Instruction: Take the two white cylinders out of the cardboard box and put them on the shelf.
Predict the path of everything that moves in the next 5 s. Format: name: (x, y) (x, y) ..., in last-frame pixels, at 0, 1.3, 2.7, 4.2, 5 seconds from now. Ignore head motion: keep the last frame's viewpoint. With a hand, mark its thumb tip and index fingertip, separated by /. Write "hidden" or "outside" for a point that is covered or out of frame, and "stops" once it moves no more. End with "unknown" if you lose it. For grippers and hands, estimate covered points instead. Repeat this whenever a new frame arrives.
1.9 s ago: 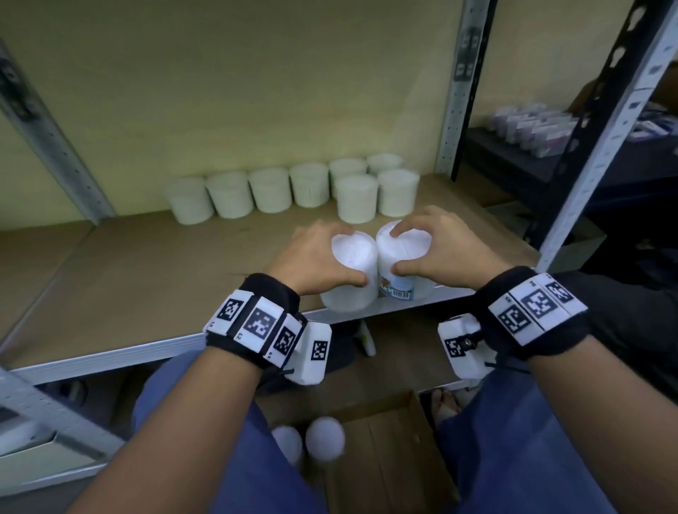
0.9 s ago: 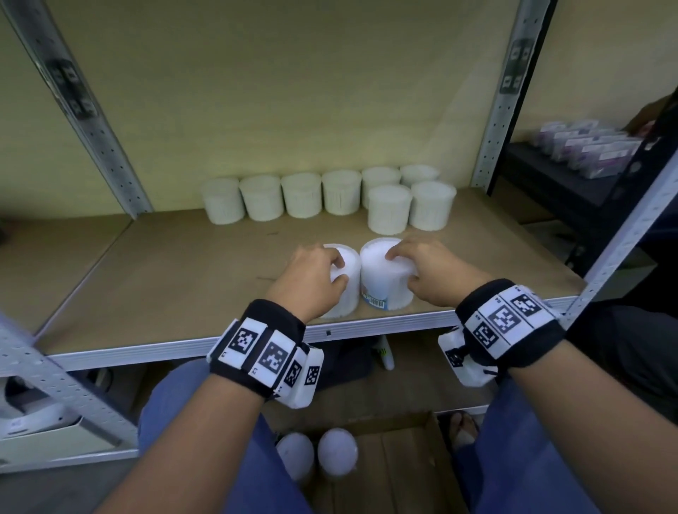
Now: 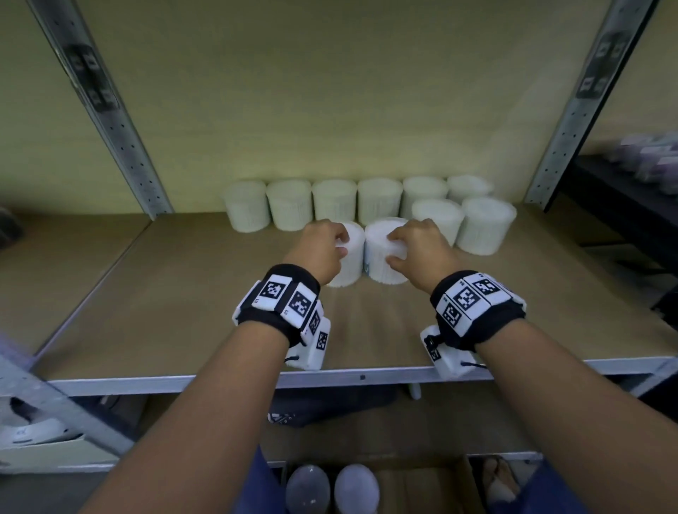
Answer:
white cylinder with label: (346, 254) (338, 227) stops
white cylinder with label: (386, 251) (388, 225) stops
white cylinder: (308, 491) (308, 491) (318, 491) (312, 452) (290, 359)
white cylinder: (357, 490) (357, 490) (351, 491) (362, 450) (360, 349)
left hand: (342, 247)/(345, 236) (337, 286)/(333, 258) (321, 511)/(314, 471) (323, 473)/(318, 399) (315, 365)/(296, 303)
right hand: (388, 256)/(390, 233) (379, 297)/(377, 270) (357, 509)/(356, 464) (360, 480)/(347, 402) (343, 373)/(353, 301)

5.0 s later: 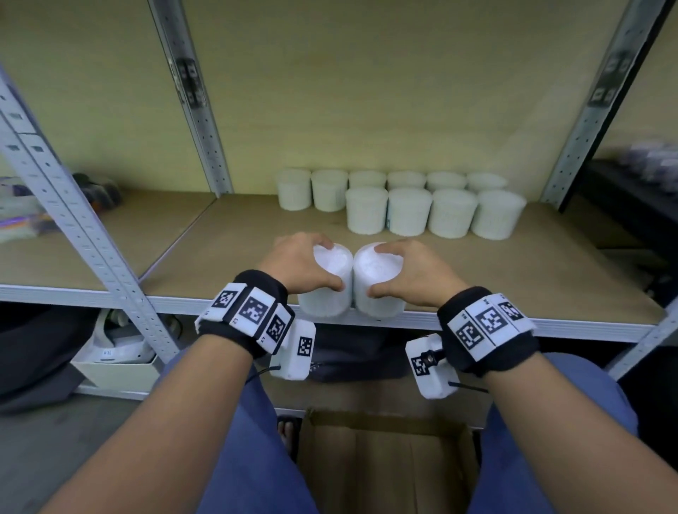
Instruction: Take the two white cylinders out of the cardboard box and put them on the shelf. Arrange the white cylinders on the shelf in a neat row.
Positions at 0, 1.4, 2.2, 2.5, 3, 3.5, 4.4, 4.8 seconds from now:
white cylinder: (326, 280) (299, 250) (287, 209) (291, 203) (292, 203) (297, 197) stops
white cylinder: (378, 280) (342, 251) (319, 211) (320, 207) (322, 207) (328, 206) stops
left hand: (344, 286)/(333, 247) (297, 247)/(305, 237) (283, 207)/(288, 201) (284, 201)/(291, 195) (285, 201)/(291, 194) (317, 182)/(316, 172) (478, 193)/(463, 183) (476, 200)/(462, 190)
right hand: (364, 293)/(376, 249) (347, 248)/(342, 239) (320, 206)/(318, 200) (322, 200)/(319, 195) (323, 200)/(320, 195) (346, 186)/(344, 182) (495, 192)/(504, 189) (492, 193)/(501, 189)

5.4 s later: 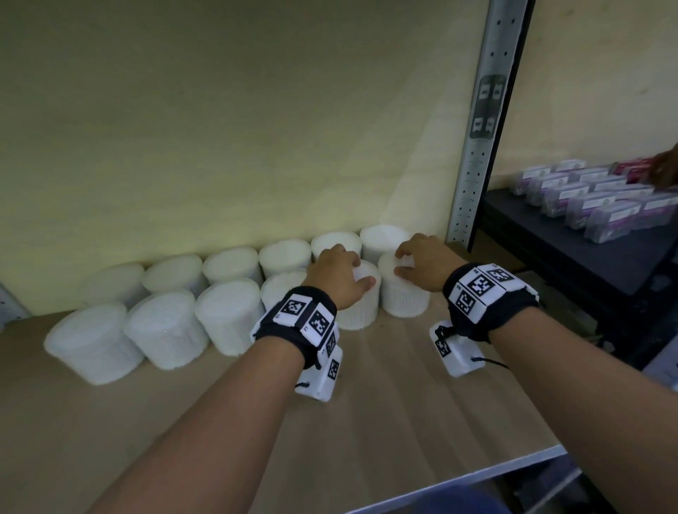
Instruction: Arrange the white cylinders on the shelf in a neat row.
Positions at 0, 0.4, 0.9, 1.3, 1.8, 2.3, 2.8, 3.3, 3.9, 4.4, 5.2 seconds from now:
left hand: (374, 279)/(357, 263) (373, 278)/(357, 264) (373, 278)/(357, 263) (372, 278)/(358, 263) (372, 278)/(358, 264) (373, 277)/(358, 262) (372, 277)/(359, 262) (372, 277)/(358, 262) (373, 277)/(359, 261) (357, 285)/(370, 264) (367, 280)/(360, 259)

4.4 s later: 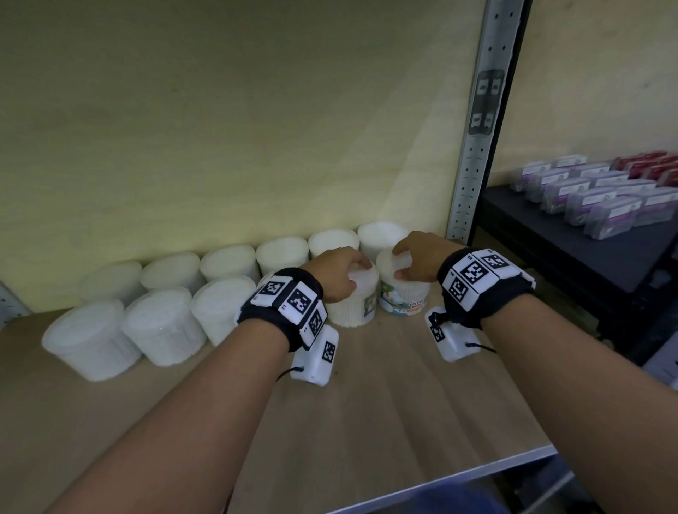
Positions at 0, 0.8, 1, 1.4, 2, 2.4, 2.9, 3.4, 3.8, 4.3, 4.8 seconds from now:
white cylinder with label: (353, 295) (355, 294) (353, 294) (358, 295) (358, 294) (356, 293) (362, 310) (401, 382) (422, 411) (405, 417) (405, 417)
white cylinder with label: (403, 283) (402, 284) (403, 283) (403, 283) (404, 283) (403, 284) (413, 303) (469, 366) (495, 393) (500, 360) (500, 360)
left hand: (353, 282)/(366, 260) (363, 277)/(357, 256) (356, 275)/(365, 256) (372, 271)/(349, 258) (371, 275)/(353, 258) (369, 279)/(355, 260) (378, 297)/(362, 278) (433, 370)/(408, 342) (460, 401)/(431, 363) (418, 368)/(405, 336) (270, 321)/(262, 293)
right hand: (393, 271)/(395, 245) (391, 271)/(395, 246) (392, 271)/(396, 246) (393, 272)/(396, 247) (392, 271)/(396, 245) (393, 273)/(398, 248) (400, 285)/(410, 261) (458, 359)/(456, 317) (487, 386)/(481, 337) (476, 358)/(468, 323) (302, 312)/(313, 287)

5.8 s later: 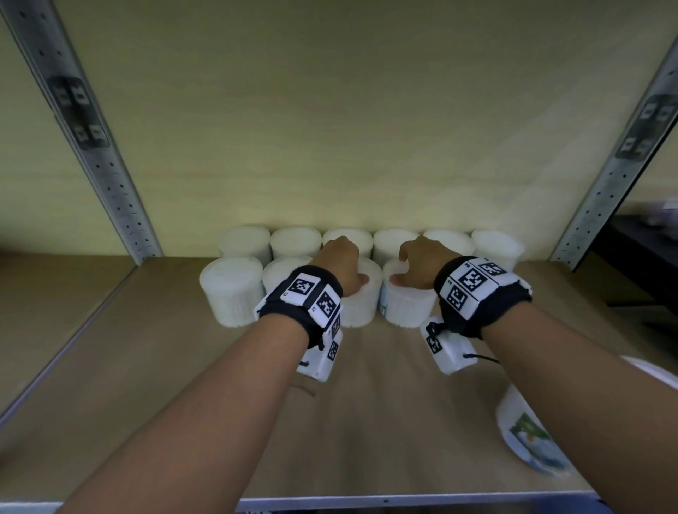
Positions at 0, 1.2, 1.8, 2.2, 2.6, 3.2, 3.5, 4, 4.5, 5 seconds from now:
left hand: (369, 271)/(351, 254) (366, 274)/(354, 256) (366, 274)/(354, 257) (366, 274)/(354, 257) (366, 274)/(354, 257) (366, 275)/(354, 257) (366, 275)/(357, 255) (361, 272)/(365, 255) (372, 280)/(363, 258) (364, 269)/(364, 251)
right hand: (388, 274)/(404, 256) (402, 278)/(404, 257) (396, 276)/(416, 259) (414, 281)/(401, 258) (394, 273)/(416, 259) (401, 279)/(407, 258) stops

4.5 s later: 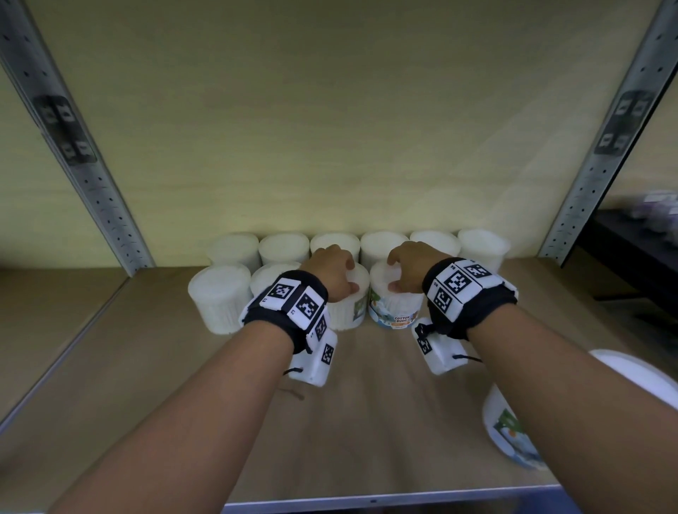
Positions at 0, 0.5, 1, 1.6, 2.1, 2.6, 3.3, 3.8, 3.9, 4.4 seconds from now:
white cylinder with label: (347, 298) (346, 298) (346, 297) (346, 298) (346, 298) (346, 301) (349, 375) (363, 409) (365, 410) (370, 410)
white cylinder with label: (395, 297) (395, 297) (395, 296) (395, 297) (395, 297) (396, 299) (416, 373) (442, 413) (444, 414) (451, 415)
left hand: (357, 283)/(350, 262) (349, 273)/(349, 255) (356, 284)/(350, 263) (360, 279)/(341, 263) (354, 287)/(349, 262) (353, 291)/(348, 265) (365, 377)/(362, 335) (386, 417)/(382, 368) (391, 419)/(385, 369) (395, 403)/(390, 361)
right hand: (386, 282)/(394, 262) (386, 282)/(394, 262) (387, 282)/(395, 262) (388, 282)/(395, 262) (388, 281)/(395, 260) (388, 284)/(395, 263) (408, 365)/(407, 319) (435, 415)/(429, 356) (439, 417)/(432, 359) (447, 413)/(436, 359)

